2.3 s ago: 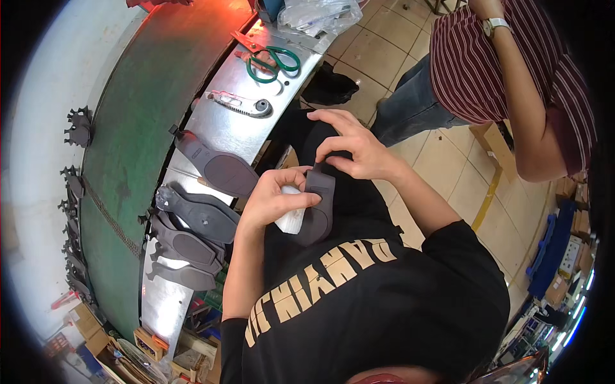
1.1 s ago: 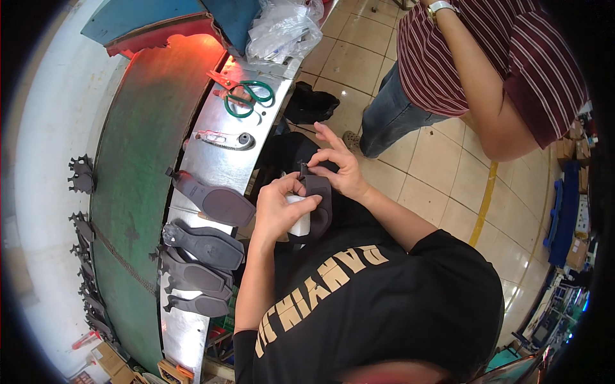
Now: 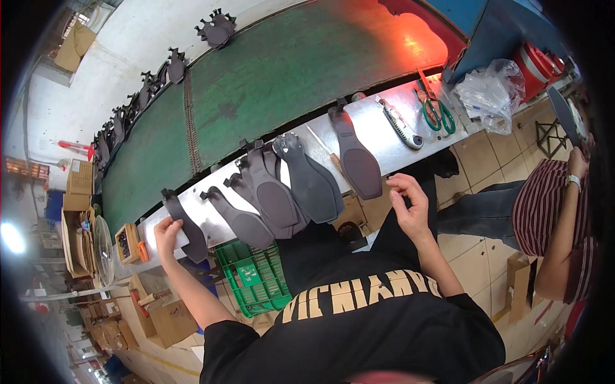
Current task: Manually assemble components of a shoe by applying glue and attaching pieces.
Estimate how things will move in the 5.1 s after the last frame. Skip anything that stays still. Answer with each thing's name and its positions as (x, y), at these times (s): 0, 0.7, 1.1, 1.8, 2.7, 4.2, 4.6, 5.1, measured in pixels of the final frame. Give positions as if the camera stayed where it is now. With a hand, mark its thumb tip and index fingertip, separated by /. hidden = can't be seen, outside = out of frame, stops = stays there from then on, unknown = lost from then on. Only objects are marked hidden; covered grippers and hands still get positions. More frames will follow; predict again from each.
dark heeled shoe sole: (355, 156) (353, 154) (362, 168) (363, 190) (352, 201) (370, 240) (354, 219) (343, 193)
white sponge block: (180, 238) (213, 234) (328, 158) (332, 173) (325, 209) (338, 243) (327, 227) (322, 210)
left hand: (180, 222)/(179, 220) (199, 222)/(196, 211) (329, 137)/(317, 111) (337, 144)/(338, 128) (349, 183)/(348, 153) (362, 257)/(369, 227) (352, 232)/(346, 191) (332, 180)/(307, 152)
right hand: (394, 193)/(391, 185) (382, 187)/(380, 176) (397, 204)/(383, 186) (393, 234)/(377, 215) (376, 244)/(363, 226) (384, 218)/(376, 215) (378, 182)/(370, 198) (372, 213)/(366, 203)

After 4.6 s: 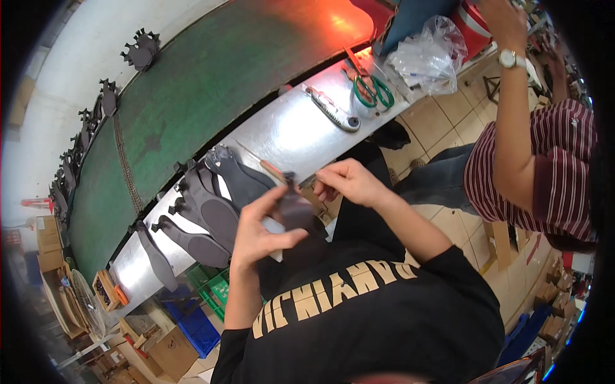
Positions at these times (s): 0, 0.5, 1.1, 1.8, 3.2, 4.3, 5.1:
dark heeled shoe sole: (300, 219) (284, 194) (295, 207) (299, 209) (305, 135) (307, 143) (307, 143)
dark heeled shoe sole: (196, 245) (196, 245) (196, 245) (196, 245) (196, 245) (204, 240) (273, 231)
white sponge block: (274, 233) (266, 216) (282, 227) (288, 230) (432, 131) hidden hidden
left hand: (300, 233)/(286, 191) (268, 184)/(238, 159) (306, 226)/(278, 186) (309, 227)/(286, 193) (272, 198)/(249, 176) (197, 237)/(170, 239) (248, 204)/(205, 171)
right hand: (318, 174)/(314, 191) (319, 207)/(310, 199) (313, 190)/(298, 182) (312, 197)/(301, 190) (311, 134)/(306, 120) (306, 187)/(316, 187) (283, 232)/(269, 219)

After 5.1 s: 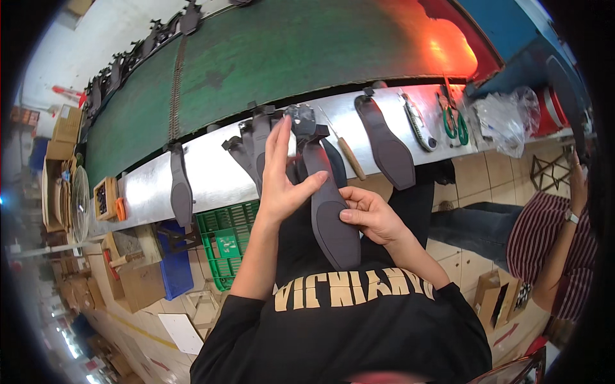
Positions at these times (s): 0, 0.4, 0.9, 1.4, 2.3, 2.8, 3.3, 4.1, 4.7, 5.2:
dark heeled shoe sole: (330, 209) (351, 210) (351, 203) (349, 199) (348, 219) (361, 205) (365, 205) (349, 195) (353, 192) (345, 191)
left hand: (323, 173)/(291, 122) (348, 179)/(337, 145) (353, 180)/(348, 151) (355, 216)/(349, 175) (338, 227)/(355, 193) (358, 230)/(358, 183) (366, 231)/(362, 184) (364, 217)/(344, 159) (347, 211)/(347, 157) (333, 203)/(338, 159)
right hand: (341, 214)/(330, 196) (364, 217)/(354, 196) (358, 216)/(354, 197) (373, 205)/(368, 199) (365, 197)/(355, 180) (368, 186)/(355, 172) (378, 190)/(360, 167) (366, 197)/(352, 183) (359, 197)/(362, 180) (358, 206)/(366, 184)

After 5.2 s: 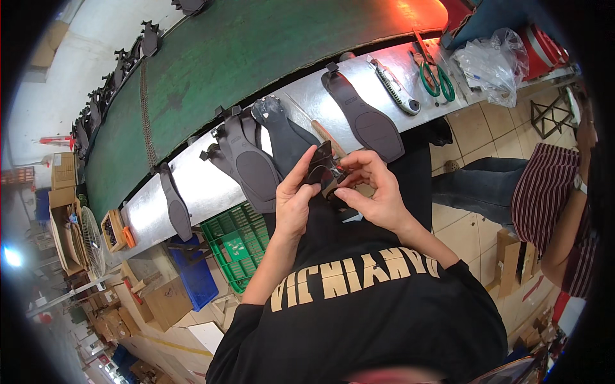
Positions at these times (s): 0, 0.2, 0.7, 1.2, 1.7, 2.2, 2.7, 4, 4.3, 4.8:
dark heeled shoe sole: (322, 178) (322, 179) (327, 177) (325, 195) (294, 189) (311, 172) (313, 179) (314, 201) (315, 200) (308, 194)
clear glue syringe: hidden hidden hidden (459, 67) (447, 64) (396, 107) (367, 177) (356, 204) (362, 202) (373, 186)
small white sponge block: hidden hidden (461, 28) (461, 28) (461, 28) (333, 76) (251, 175) (263, 194) (260, 195) (253, 189)
left hand: (316, 191)/(311, 145) (317, 185)/(316, 147) (319, 178)/(319, 149) (315, 183)/(330, 162) (293, 177)/(300, 160) (309, 188)/(310, 162) (319, 189)/(321, 163) (316, 203)/(321, 188) (315, 205)/(320, 188) (313, 200)/(313, 184)
right hand: (340, 190)/(344, 165) (340, 189)/(344, 166) (349, 176)/(349, 157) (395, 148)/(394, 135) (453, 78)/(459, 66) (415, 121)/(410, 102) (379, 184)/(362, 164) (398, 184)/(379, 200) (401, 177)/(381, 196) (407, 139)/(383, 183)

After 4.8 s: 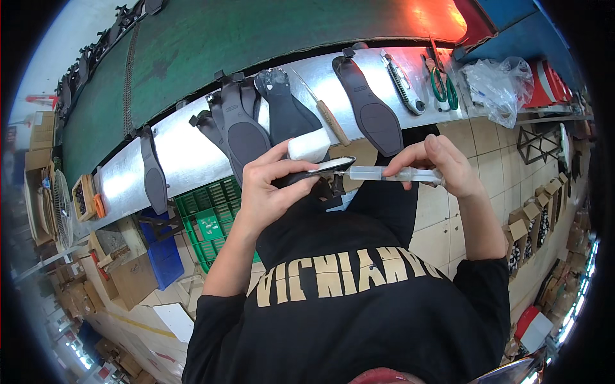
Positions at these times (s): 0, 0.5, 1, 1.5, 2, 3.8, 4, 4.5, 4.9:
dark heeled shoe sole: (307, 176) (306, 175) (305, 175) (301, 165) (296, 155) (297, 171) (301, 186) (285, 152) (285, 147)
clear glue syringe: (392, 174) (385, 173) (389, 169) (394, 158) (391, 154) (389, 159) (392, 165) (409, 155) (384, 161)
small white sponge block: (308, 145) (316, 145) (312, 143) (303, 135) (293, 125) (312, 137) (322, 157) (285, 122) (278, 119)
left hand: (312, 182)/(314, 165) (315, 181)/(317, 162) (313, 180)/(315, 163) (311, 167)/(310, 153) (305, 156)/(300, 142) (305, 171)/(305, 155) (308, 184)/(311, 172) (299, 152)/(293, 139) (293, 145)/(286, 132)
right hand: (426, 135)/(390, 174) (427, 127)/(383, 172) (427, 126)/(385, 170) (430, 115)/(388, 156) (429, 116)/(385, 150) (429, 144)/(385, 156) (412, 145)/(385, 161) (439, 150)/(403, 149) (412, 163)/(382, 160)

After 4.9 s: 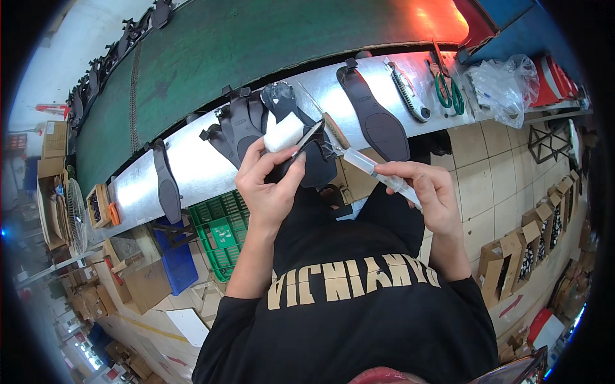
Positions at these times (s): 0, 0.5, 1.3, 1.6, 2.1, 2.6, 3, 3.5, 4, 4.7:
dark heeled shoe sole: (291, 160) (291, 162) (292, 160) (293, 160) (294, 161) (293, 155) (298, 192) (309, 209) (299, 153) (317, 184)
clear glue syringe: (382, 175) (380, 175) (382, 178) (380, 180) (379, 181) (412, 181) (401, 171) (394, 192) (429, 95) (432, 108)
small white sponge block: (283, 133) (286, 133) (285, 129) (285, 130) (286, 131) (283, 131) (316, 172) (340, 194) (405, 55) (412, 61)
left hand: (299, 159)/(291, 146) (302, 160)/(295, 146) (301, 156)/(292, 143) (301, 156)/(292, 143) (302, 158)/(294, 144) (296, 157)/(290, 145) (305, 199)/(311, 186) (315, 214)/(320, 201) (301, 167)/(298, 151) (324, 180)/(327, 166)
right hand: (414, 174)/(385, 171) (411, 171)/(380, 172) (417, 178)/(382, 173) (416, 180)/(380, 175) (410, 178)/(380, 177) (476, 153)/(410, 171) (451, 137)/(397, 162) (406, 166)/(384, 188) (440, 116)/(434, 100) (369, 168)/(358, 133)

